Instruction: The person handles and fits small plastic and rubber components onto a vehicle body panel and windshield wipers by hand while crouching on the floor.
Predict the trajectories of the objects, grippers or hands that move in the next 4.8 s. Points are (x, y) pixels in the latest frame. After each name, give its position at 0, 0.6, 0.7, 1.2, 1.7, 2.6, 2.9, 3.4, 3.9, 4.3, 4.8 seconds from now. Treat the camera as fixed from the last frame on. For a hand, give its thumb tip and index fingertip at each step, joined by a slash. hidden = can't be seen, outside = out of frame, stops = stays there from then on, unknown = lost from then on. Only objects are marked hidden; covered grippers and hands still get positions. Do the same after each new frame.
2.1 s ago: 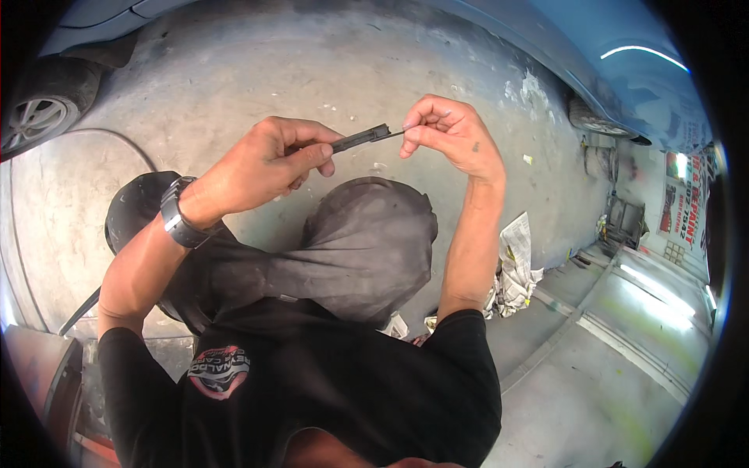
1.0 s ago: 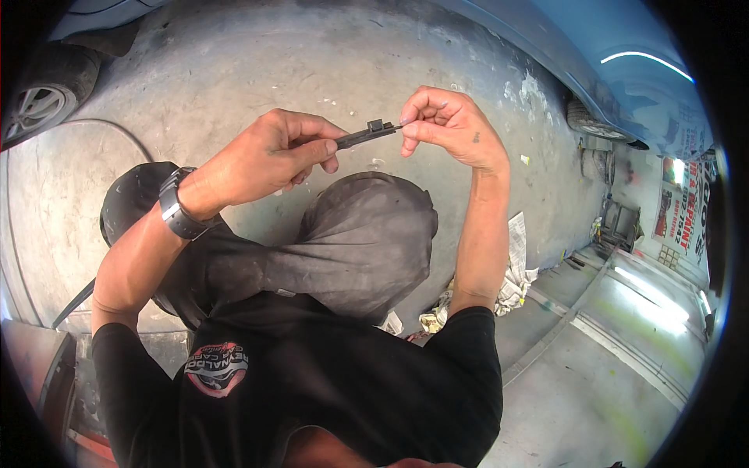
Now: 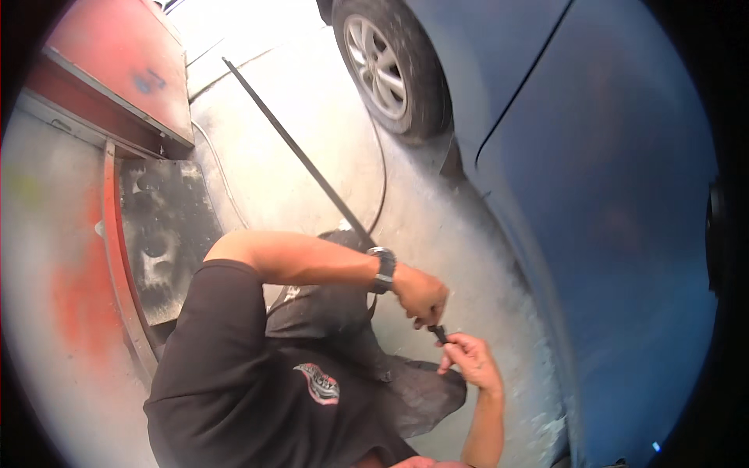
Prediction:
long black window trim strip with white clips: (322, 181) (158, 2) outside hidden hidden outside outside outside outside outside outside
small black plastic end cap: (441, 336) (237, 259) (122, 172) hidden hidden outside outside outside outside outside outside
left hand: (427, 323)/(420, 327) (169, 182)/(190, 204) (71, 95)/(87, 126) unknown
right hand: (447, 347)/(441, 345) (229, 289)/(235, 300) (94, 208)/(120, 243) unknown

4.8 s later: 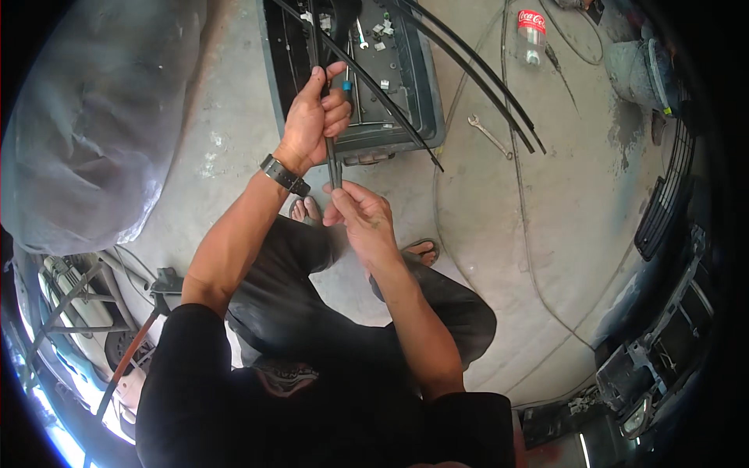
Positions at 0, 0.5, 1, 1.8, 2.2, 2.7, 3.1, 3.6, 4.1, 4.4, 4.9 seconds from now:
long black window trim strip with white clips: (316, 41) (354, 68) (362, 38) (304, 13) (284, 25) (267, 28) (266, 29) (269, 35) (273, 32) (269, 29) (263, 22)
small black plastic end cap: (337, 175) (364, 145) (374, 161) (358, 151) (352, 160) (373, 144) (344, 148) (357, 146) (356, 140) (357, 139) (361, 148)
left hand: (318, 67)/(348, 68) (353, 21)/(379, 12) (357, 16)/(387, 9) (299, 10)/outside (284, 12)/outside (259, 21)/(283, 4) (270, 27)/(291, 16) (301, 27)/(305, 42) (299, 27)/(304, 33) (280, 24)/(302, 20) (264, 25)/(301, 6)
right hand: (337, 190)/(324, 190) (361, 159)/(351, 154) (371, 175)/(372, 174) (356, 164)/(357, 165) (361, 168)/(351, 164) (380, 159)/(368, 150) (353, 166)/(351, 149) (371, 161)/(365, 144) (365, 157)/(366, 141) (363, 157)/(364, 148) (369, 161)/(370, 151)

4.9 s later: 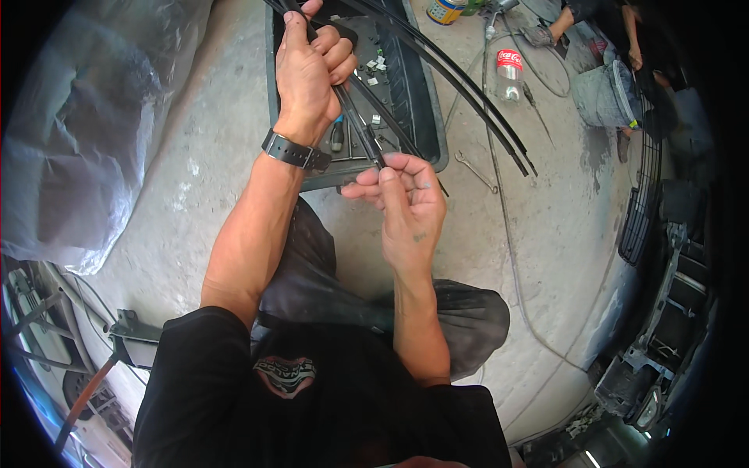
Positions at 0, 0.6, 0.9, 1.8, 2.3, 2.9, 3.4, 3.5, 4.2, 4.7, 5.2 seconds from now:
long black window trim strip with white clips: (293, 9) (288, 14) (290, 20) (289, 13) (281, 5) outside outside outside outside outside outside
small black plastic end cap: (378, 154) (377, 149) (374, 150) (368, 161) (368, 160) (358, 168) (352, 168) (352, 170) (353, 167) (358, 166) (379, 171)
left hand: (294, 11)/(332, 3) (288, 10)/(323, 1) (296, 6)/outside (290, 4)/outside (271, 4)/outside (245, 7)/outside (230, 10)/outside (227, 10)/outside (237, 6)/outside (263, 5)/outside (281, 7)/outside
right hand: (388, 168)/(386, 160) (384, 166)/(387, 161) (379, 168)/(380, 166) (377, 179)/(381, 176) (376, 179)/(379, 176) (363, 185)/(366, 183) (357, 189)/(365, 191) (356, 190)/(365, 190) (357, 188)/(368, 194) (357, 179)/(369, 194) (371, 175)/(374, 157)

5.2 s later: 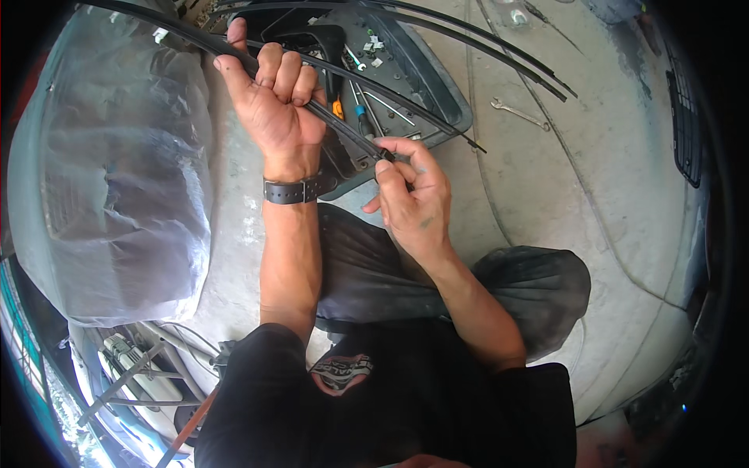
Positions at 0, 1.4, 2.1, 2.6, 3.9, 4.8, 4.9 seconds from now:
long black window trim strip with white clips: (218, 47) (245, 45) (278, 59) (287, 62) (240, 65) (230, 54) (230, 51)
small black plastic end cap: (386, 157) (383, 160) (388, 164) (395, 169) (386, 170) (376, 177) (376, 178)
left hand: (211, 64)/(247, 22) (247, 50)/(280, 26) (282, 50)/(302, 41) (300, 56)/(306, 47) (202, 57)/(224, 18) (222, 57)/(229, 24) (222, 55)/(223, 31)
right hand: (378, 164)/(377, 144) (384, 164)/(373, 154) (392, 167)/(376, 154) (401, 163)/(379, 152) (388, 176)/(369, 156) (369, 189)/(359, 162) (366, 190)/(357, 165)

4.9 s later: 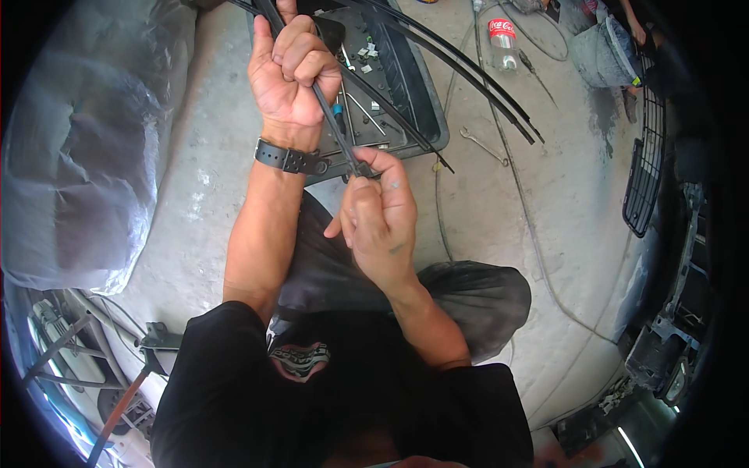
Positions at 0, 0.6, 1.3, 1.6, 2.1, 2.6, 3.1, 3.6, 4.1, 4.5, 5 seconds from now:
long black window trim strip with white clips: (269, 12) (289, 15) (301, 26) (291, 26) (285, 27) (281, 28) (266, 58) (235, 55) (226, 71) (231, 58) (258, 14)
small black plastic end cap: (367, 172) (376, 167) (376, 163) (373, 163) (377, 166) (377, 159) hidden hidden hidden hidden hidden
left hand: (257, 13)/outside (283, 11)/outside (292, 17)/(320, 8) (283, 17)/(309, 8) (282, 18)/(303, 11) (272, 20)/(294, 10) (232, 20)/(258, 6) (210, 41)/(239, 27) (198, 51)/(225, 37) (205, 51)/(230, 35) (262, 21)/(290, 10)
right hand: (358, 180)/(351, 156) (372, 180)/(362, 152) (375, 174)/(363, 149) (374, 168)/(358, 147) (379, 164)/(369, 158) (380, 165)/(372, 162) (348, 126)/(348, 124) (373, 111)/(378, 108) (394, 118)/(395, 116) (376, 116)/(378, 114) (401, 128)/(408, 103)

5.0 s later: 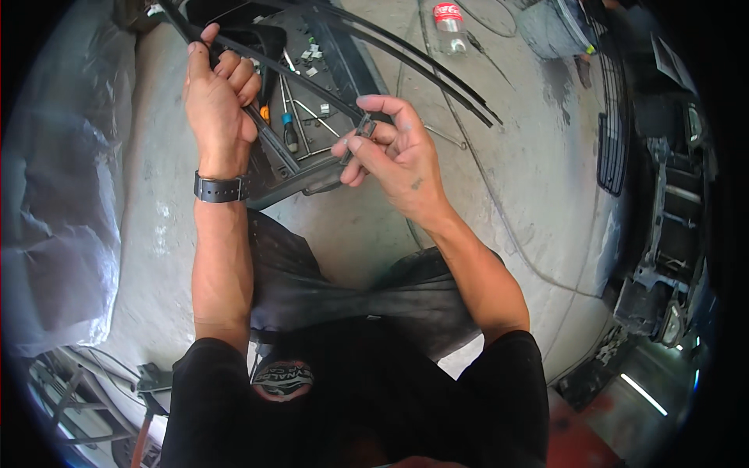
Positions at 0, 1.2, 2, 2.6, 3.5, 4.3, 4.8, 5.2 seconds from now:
long black window trim strip with white clips: (193, 35) (215, 29) (205, 38) (222, 41) (236, 42) (200, 29) (196, 17) (236, 15)
small black plastic end cap: (359, 135) (387, 140) (352, 155) (355, 152) (350, 156) (317, 173) (296, 176) (339, 160)
left hand: (198, 42)/(227, 25) (225, 37)/(250, 24) (217, 43)/(240, 30) (232, 44)/(262, 32) (245, 45)/(273, 35) (181, 47)/outside (168, 47)/outside (238, 29)/(283, 23)
right hand: (356, 139)/(360, 110) (382, 137)/(373, 126) (362, 158)/(348, 142) (352, 156)/(355, 147) (350, 155)/(351, 158) (322, 187)/(334, 180) (304, 190)/(315, 183) (334, 159)/(339, 163)

